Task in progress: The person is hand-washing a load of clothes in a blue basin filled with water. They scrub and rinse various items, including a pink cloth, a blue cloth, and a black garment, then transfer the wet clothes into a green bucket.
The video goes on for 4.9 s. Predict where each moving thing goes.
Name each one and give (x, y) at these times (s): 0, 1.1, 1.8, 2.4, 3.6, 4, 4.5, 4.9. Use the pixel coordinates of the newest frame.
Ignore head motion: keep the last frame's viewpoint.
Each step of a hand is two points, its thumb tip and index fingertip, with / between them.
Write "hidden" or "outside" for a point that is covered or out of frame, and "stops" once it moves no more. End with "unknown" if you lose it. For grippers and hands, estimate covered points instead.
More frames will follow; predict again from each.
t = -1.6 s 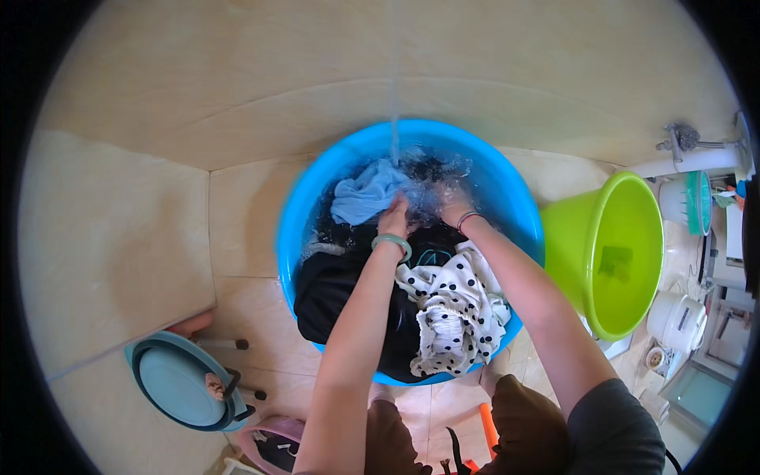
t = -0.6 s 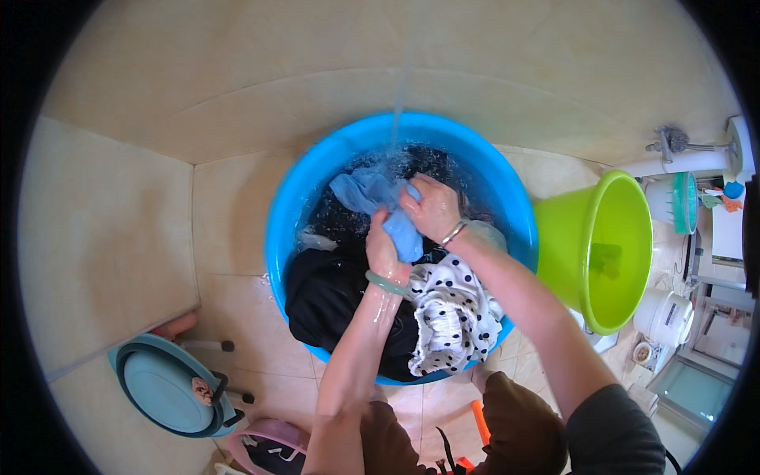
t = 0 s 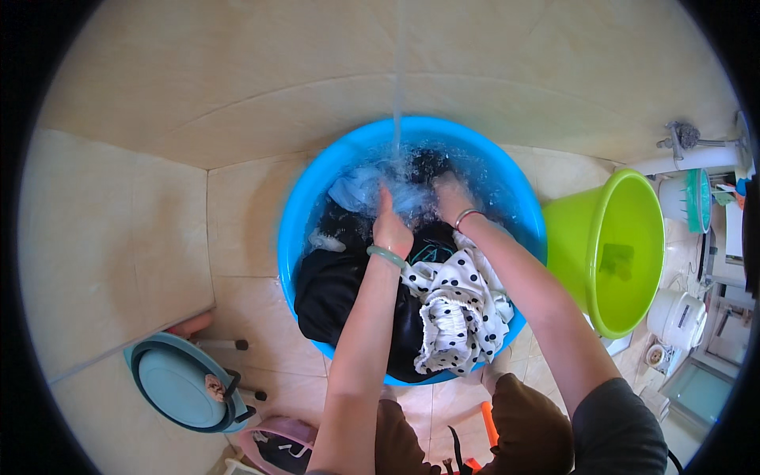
light blue cloth: (380, 192) (386, 198) (381, 212) (392, 198) (385, 204) (379, 198) (388, 194) (383, 193)
left hand: (386, 189)/(392, 181) (376, 199)/(380, 187) (382, 194)/(412, 211) (393, 199)/(391, 192) (383, 200)/(397, 197) (420, 206)/(408, 199) (357, 204)/(346, 193) (365, 198)/(347, 190)
right hand: (438, 199)/(430, 186) (433, 187)/(437, 174) (374, 295)/(373, 278) (427, 182)/(436, 179) (400, 199)/(404, 197) (435, 192)/(430, 180) (407, 213)/(413, 191) (395, 213)/(393, 193)

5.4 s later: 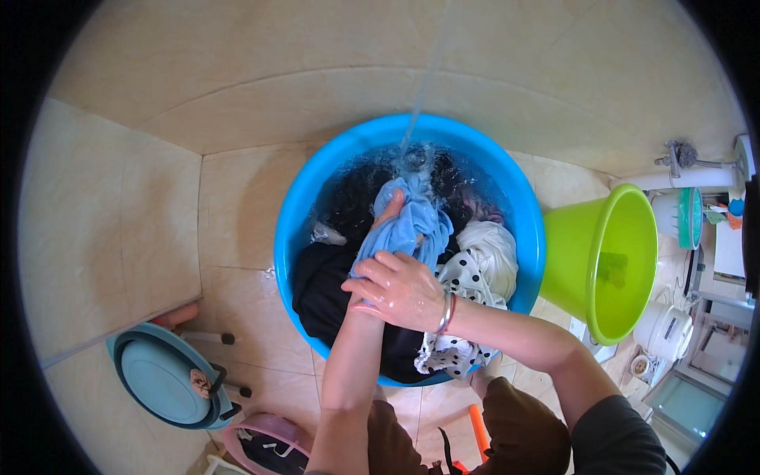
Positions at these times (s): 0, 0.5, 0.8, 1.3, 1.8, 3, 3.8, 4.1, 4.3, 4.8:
light blue cloth: (406, 228) (399, 236) (395, 197) (387, 210) (397, 221) (393, 212) (395, 217) (406, 200) (389, 201) (392, 218)
left hand: (384, 198)/(401, 196) (372, 210)/(389, 205) (351, 192)/(359, 184) (368, 187)/(373, 178) (355, 181)/(399, 179) (375, 191)/(376, 179) (383, 199)/(379, 186) (366, 189)/(374, 181) (368, 199)/(361, 185) (365, 184)/(382, 172)
right hand: (359, 303)/(361, 292) (392, 199)/(399, 205) (422, 186)/(431, 182) (399, 246)/(389, 237) (359, 277)/(369, 270) (387, 261)/(389, 253) (381, 221)/(391, 220) (431, 176)/(438, 172) (420, 206)/(421, 185) (388, 274)/(375, 263)

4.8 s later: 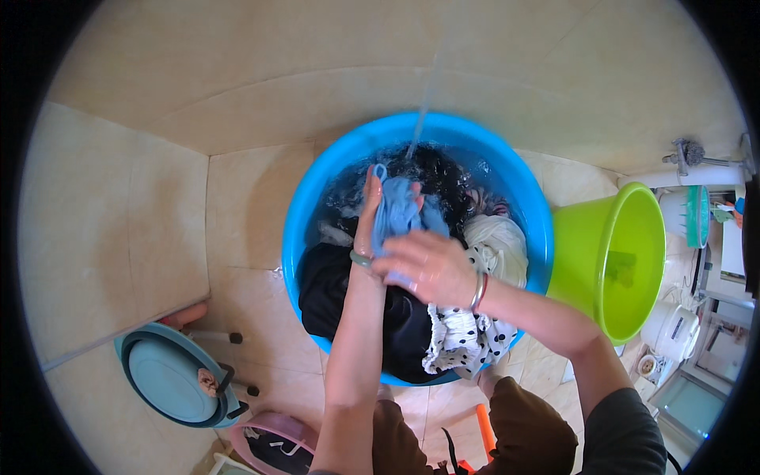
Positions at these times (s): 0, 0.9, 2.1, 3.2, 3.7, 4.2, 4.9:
light blue cloth: (400, 216) (416, 206) (441, 216) (461, 256) (462, 285) (478, 277) (456, 260)
left hand: (372, 182)/(389, 169) (374, 184)/(384, 179) (391, 198)/(444, 182) (429, 224)/(472, 234) (449, 236)/(507, 241) (501, 260)/(496, 254) (472, 253)/(478, 253)
right hand: (396, 273)/(383, 262) (435, 174)/(443, 167) (470, 256)/(472, 230) (446, 196)/(464, 137) (527, 207)/(453, 180) (466, 186)/(447, 167) (463, 215)/(454, 181)

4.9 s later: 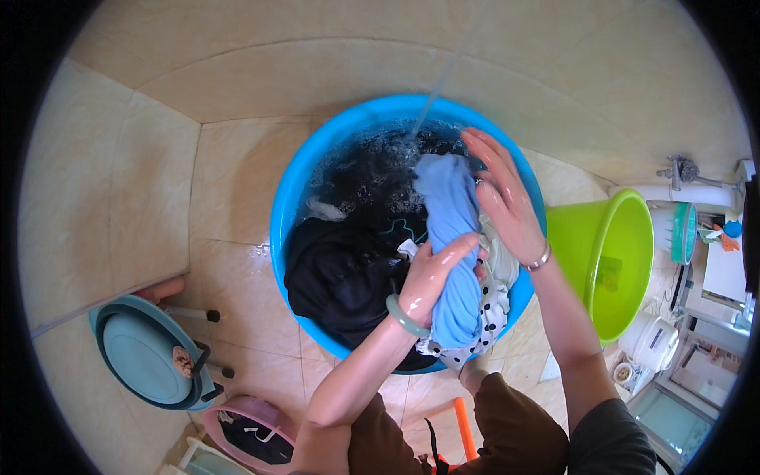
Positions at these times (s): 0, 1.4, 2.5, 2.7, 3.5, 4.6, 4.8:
light blue cloth: (452, 243) (513, 315) (482, 243) (528, 289) (651, 266) (590, 276) (590, 276)
left hand: (471, 238)/(474, 239) (520, 332)/(536, 320) (487, 273)/(472, 237) (468, 260)/(467, 240) (634, 282)/(606, 272) (413, 321)/(416, 306) (429, 342)/(422, 325)
right hand: (468, 195)/(460, 162) (439, 222)/(450, 254) (533, 222)/(505, 236) (623, 268)/(575, 269) (686, 250)/(676, 234) (480, 292)/(485, 268) (489, 239)/(489, 224)

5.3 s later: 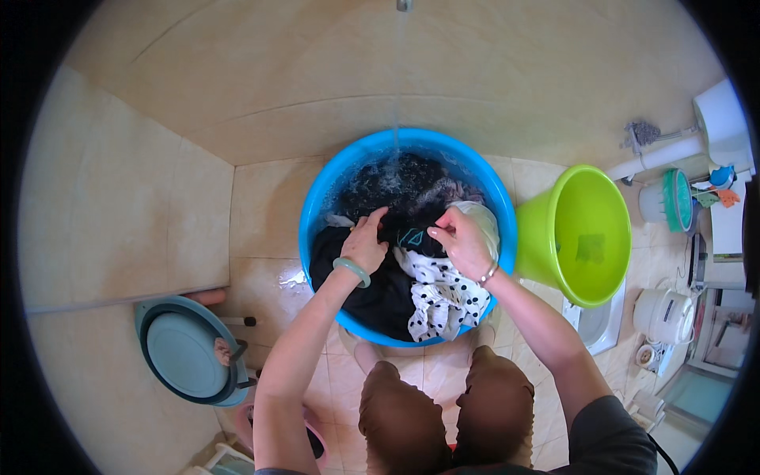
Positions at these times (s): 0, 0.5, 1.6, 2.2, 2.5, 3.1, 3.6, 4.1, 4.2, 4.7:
black garment with teal pattern: (412, 235) (481, 172) (398, 205) (401, 207) (402, 198) (389, 210) (387, 207) (389, 213) (385, 213) (398, 213)
left hand: (387, 246)/(386, 211) (411, 227)/(414, 196) (387, 205)/(373, 194) (388, 192)/(387, 170) (389, 197)/(394, 180) (367, 205)/(359, 196) (361, 190)/(376, 185) (360, 185)/(386, 187) (367, 187)/(378, 195) (356, 192)/(370, 193)
right hand: (430, 230)/(440, 227) (521, 118)/(512, 115) (417, 198)/(410, 183) (367, 260)/(359, 247) (373, 217)/(382, 215) (399, 207)/(400, 186) (387, 221)/(377, 209) (360, 241)/(367, 232) (363, 230)/(372, 225) (405, 173)/(412, 175)

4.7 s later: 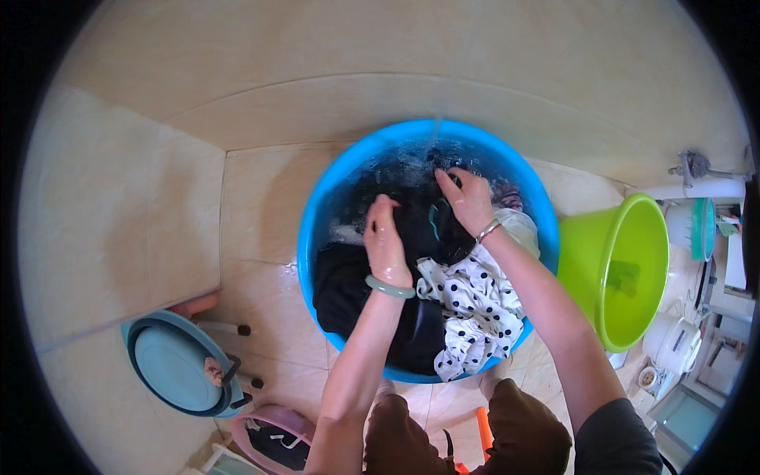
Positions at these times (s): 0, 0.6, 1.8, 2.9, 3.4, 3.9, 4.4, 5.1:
black garment with teal pattern: (427, 226) (403, 208) (415, 233) (399, 217) (404, 230) (421, 220) (400, 204) (405, 239)
left hand: (378, 198)/(395, 199) (382, 204)/(368, 193) (392, 203)/(403, 206) (377, 195)/(383, 176) (382, 190)/(393, 187) (377, 200)/(379, 195) (393, 204)/(379, 192) (384, 194)/(401, 179)
right hand: (440, 176)/(447, 177) (432, 201)/(421, 185) (422, 195)/(426, 197) (398, 273)/(378, 261) (370, 266)/(381, 254) (434, 168)/(438, 173) (426, 200)/(419, 184) (365, 295)/(371, 280)

